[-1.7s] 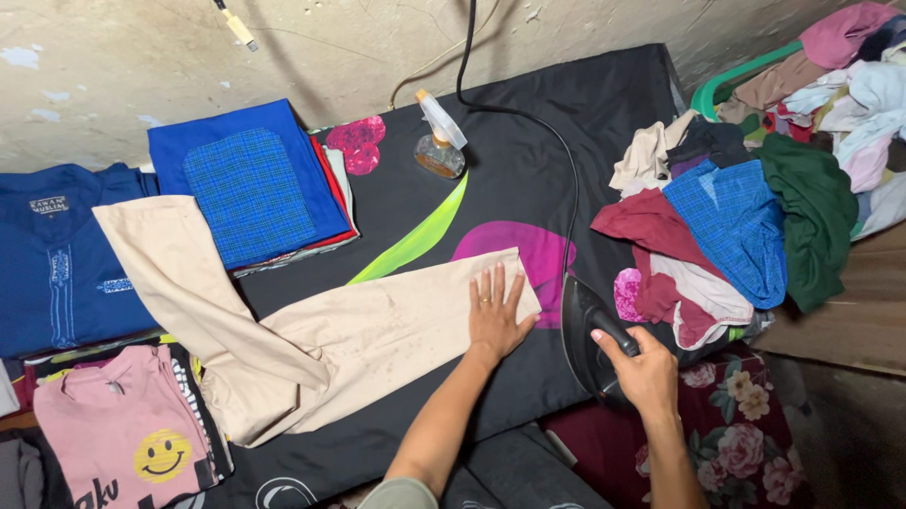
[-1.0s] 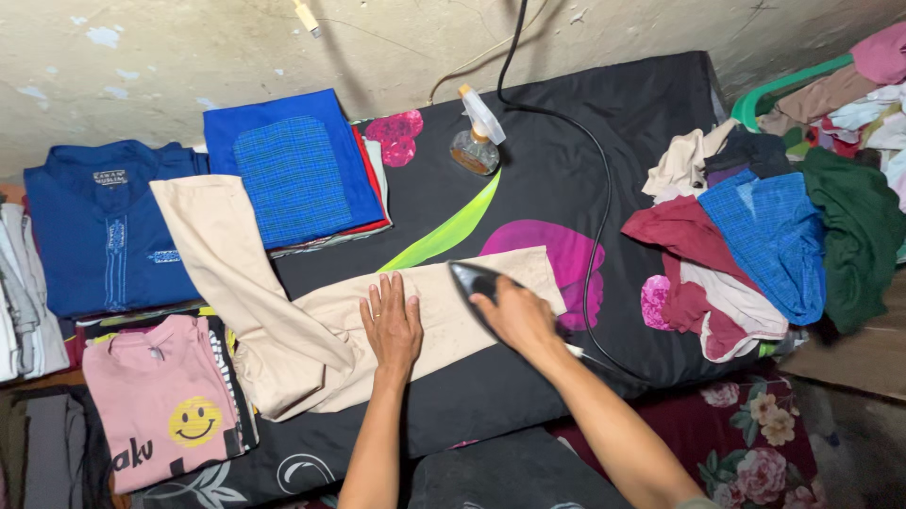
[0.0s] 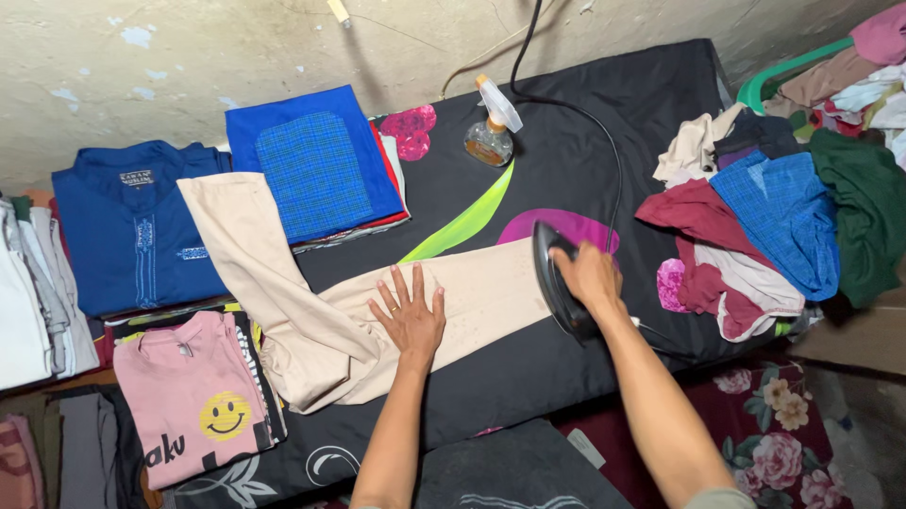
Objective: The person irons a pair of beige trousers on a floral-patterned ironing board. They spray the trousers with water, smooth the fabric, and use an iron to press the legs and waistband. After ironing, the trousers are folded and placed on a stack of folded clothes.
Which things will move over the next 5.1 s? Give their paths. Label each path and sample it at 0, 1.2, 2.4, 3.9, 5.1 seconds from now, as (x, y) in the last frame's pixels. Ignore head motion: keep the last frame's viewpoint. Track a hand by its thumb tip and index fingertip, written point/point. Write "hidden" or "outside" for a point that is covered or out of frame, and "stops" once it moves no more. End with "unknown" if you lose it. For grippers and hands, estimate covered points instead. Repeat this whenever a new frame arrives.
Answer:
black electric iron: (562, 280) (553, 281) (497, 290) (430, 296) (429, 323)
beige trousers: (365, 320) (365, 320) (365, 320) (395, 336) (408, 332)
left hand: (441, 292)/(417, 265) (440, 295)/(416, 265) (378, 283)/(366, 262) (408, 456)/(423, 417) (298, 336)/(277, 302)
right hand: (552, 252)/(579, 255) (535, 276)/(556, 262) (479, 297)/(495, 274) (415, 301)/(435, 275) (416, 341)/(432, 313)

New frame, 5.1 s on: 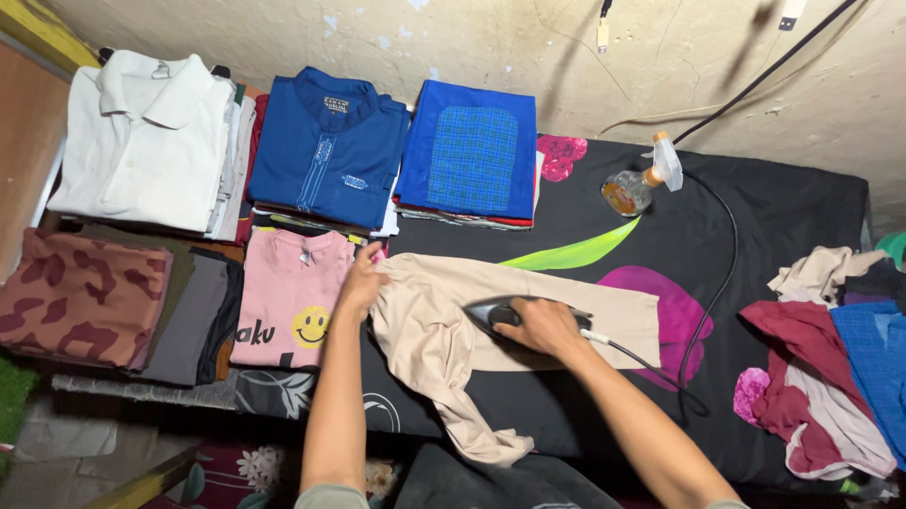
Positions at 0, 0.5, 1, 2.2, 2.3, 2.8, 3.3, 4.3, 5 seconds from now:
black electric iron: (517, 320) (554, 327) (512, 297) (504, 321) (522, 326) (461, 287) (515, 323) (588, 341) (571, 334)
left hand: (391, 282)/(385, 245) (407, 257)/(387, 247) (436, 273)/(433, 261) (412, 256)/(405, 256) (411, 258)/(404, 257) (388, 268)/(399, 244) (390, 269)/(397, 244) (426, 314)/(432, 303) (429, 371)/(439, 365)
right hand: (500, 330)/(521, 312) (541, 327)/(560, 312) (496, 299)/(519, 288) (486, 332)/(509, 318) (505, 338)/(526, 321) (438, 288)/(464, 277) (495, 325)/(517, 311) (575, 343)/(599, 332) (558, 340)/(575, 327)

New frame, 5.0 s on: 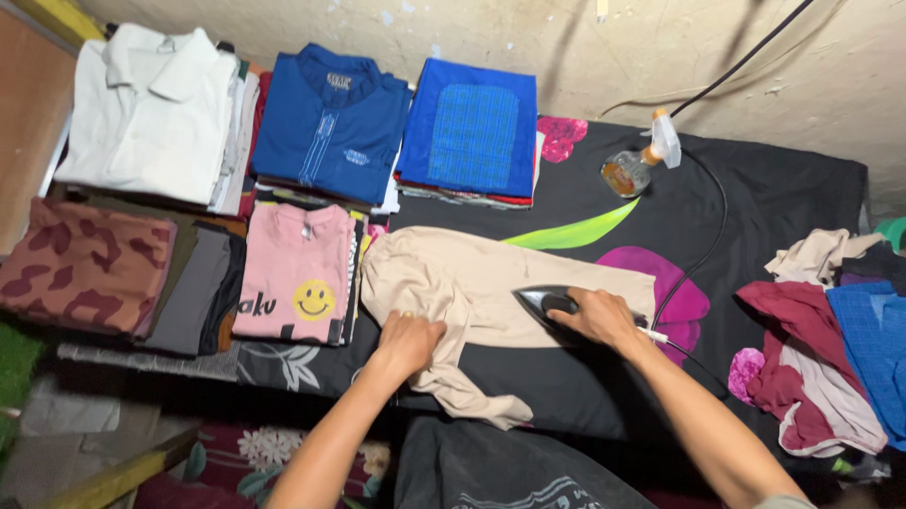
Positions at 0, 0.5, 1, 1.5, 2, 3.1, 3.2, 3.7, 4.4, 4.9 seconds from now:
black electric iron: (563, 310) (460, 257) (404, 226) (487, 248) (524, 290) (472, 289) (462, 290) (427, 279) (364, 263) (369, 297)
beige trousers: (467, 294) (460, 298) (458, 298) (479, 283) (483, 267) (471, 273) stops
left hand: (423, 342)/(434, 338) (432, 367)/(446, 354) (429, 372)/(439, 358) (430, 309)/(445, 294) (365, 285)/(352, 279) (384, 310)/(386, 303) (379, 308)/(389, 310) (387, 305)/(374, 305) (373, 312)/(369, 296) (376, 310)/(359, 293)
right hand: (551, 315)/(568, 303) (446, 252)/(469, 247) (418, 242)/(440, 235) (539, 284)/(565, 274) (542, 312)/(562, 298) (523, 318)/(545, 303) (511, 320)/(531, 303) (494, 327)/(511, 308) (485, 328)/(498, 306) (410, 351)/(429, 333)

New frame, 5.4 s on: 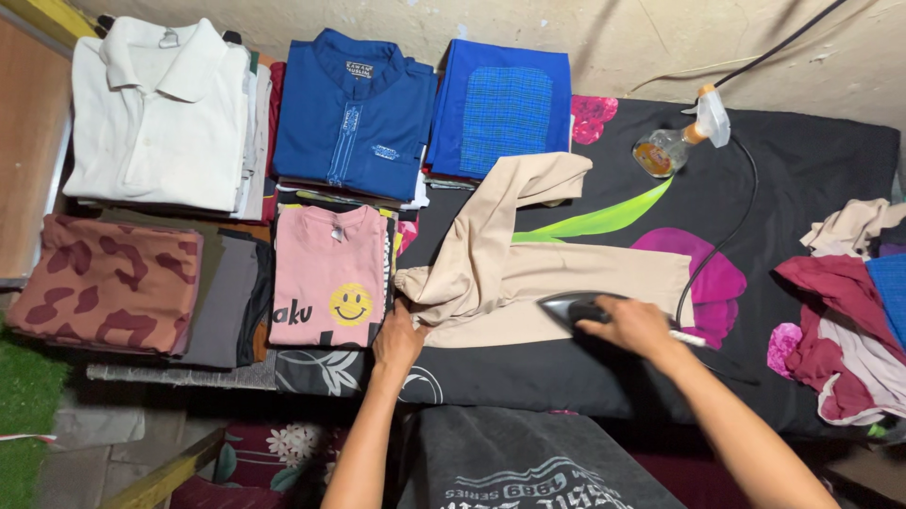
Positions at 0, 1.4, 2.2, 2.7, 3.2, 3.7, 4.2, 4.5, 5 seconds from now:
black electric iron: (592, 315) outside outside outside (805, 160) (795, 145) (818, 207) (787, 203) (775, 192)
beige trousers: (512, 280) (517, 282) (570, 286) (547, 293) (557, 291) stops
left hand: (429, 327)/(397, 298) (571, 307)/(570, 275) (632, 306)/(637, 277) (444, 293)/(428, 276) (476, 296)/(446, 269) (554, 254)/(545, 221) (562, 267)/(554, 238) (557, 273)/(551, 247) (491, 297)/(469, 266)
right hand: (582, 326)/(598, 303) (778, 235)/(788, 232) (696, 281)/(673, 283) (671, 263)/(679, 264) (708, 151)/(741, 125) (726, 163)/(746, 142) (706, 246)/(741, 235) (717, 238)/(743, 227) (721, 231)/(754, 229)

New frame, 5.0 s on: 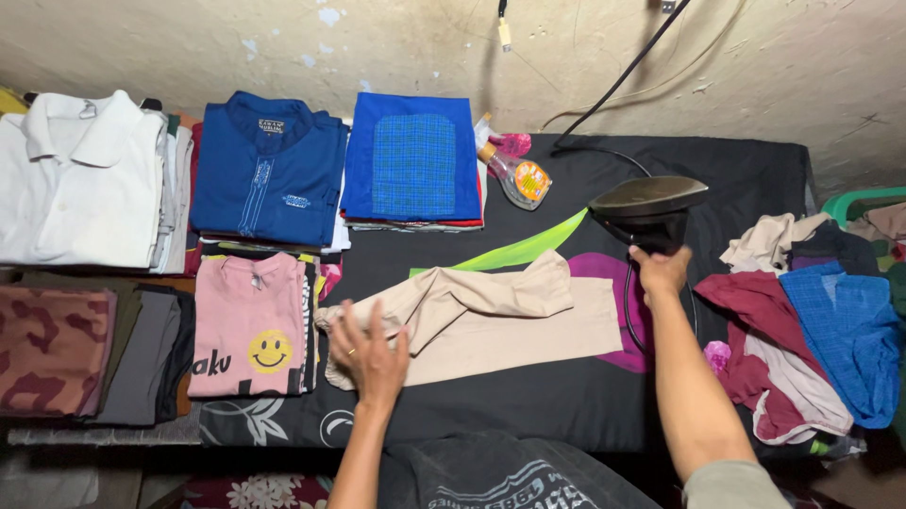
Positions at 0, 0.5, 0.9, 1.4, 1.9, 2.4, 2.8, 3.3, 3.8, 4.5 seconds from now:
left hand: (404, 333)/(377, 304) (361, 344)/(345, 355) (330, 336)/(344, 322) (336, 338)/(354, 338) (340, 347)/(351, 336) (333, 346)/(345, 328) (326, 321)/(328, 356) (405, 297)/(399, 285) (405, 287)/(383, 287) (411, 286)/(407, 280)
right hand: (632, 250)/(663, 245) (567, 285)/(577, 286) (616, 283)/(612, 281) (618, 306)/(613, 304) (603, 296)/(601, 289) (604, 304)/(604, 285) (597, 298)/(609, 285) (570, 305)/(594, 281) (569, 307)/(592, 284) (622, 314)/(628, 308)

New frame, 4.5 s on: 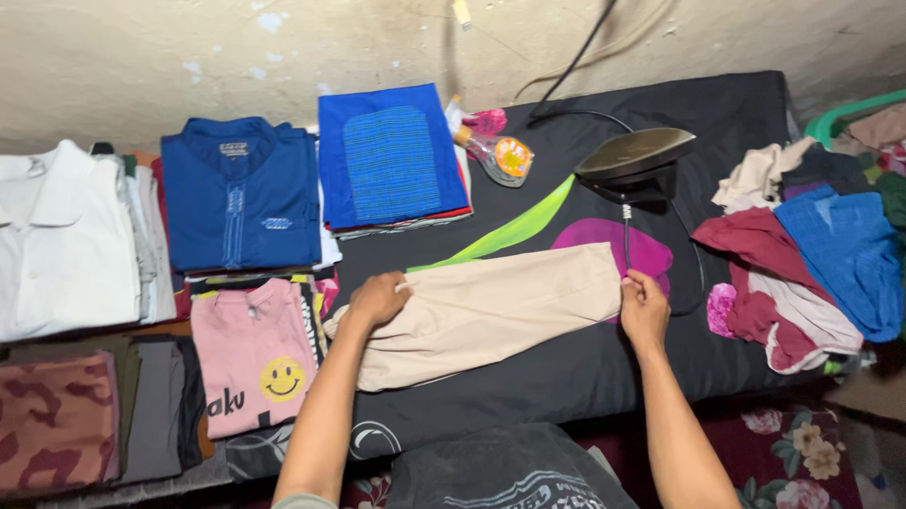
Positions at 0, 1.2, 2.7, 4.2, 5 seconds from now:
left hand: (410, 291)/(404, 285) (598, 250)/(591, 249) (466, 366)/(465, 360) (422, 279)/(414, 276) (405, 292)/(398, 286)
right hand: (626, 282)/(630, 274) (624, 298)/(630, 301) (577, 277)/(592, 248) (452, 374)/(453, 349) (436, 398)/(425, 390)

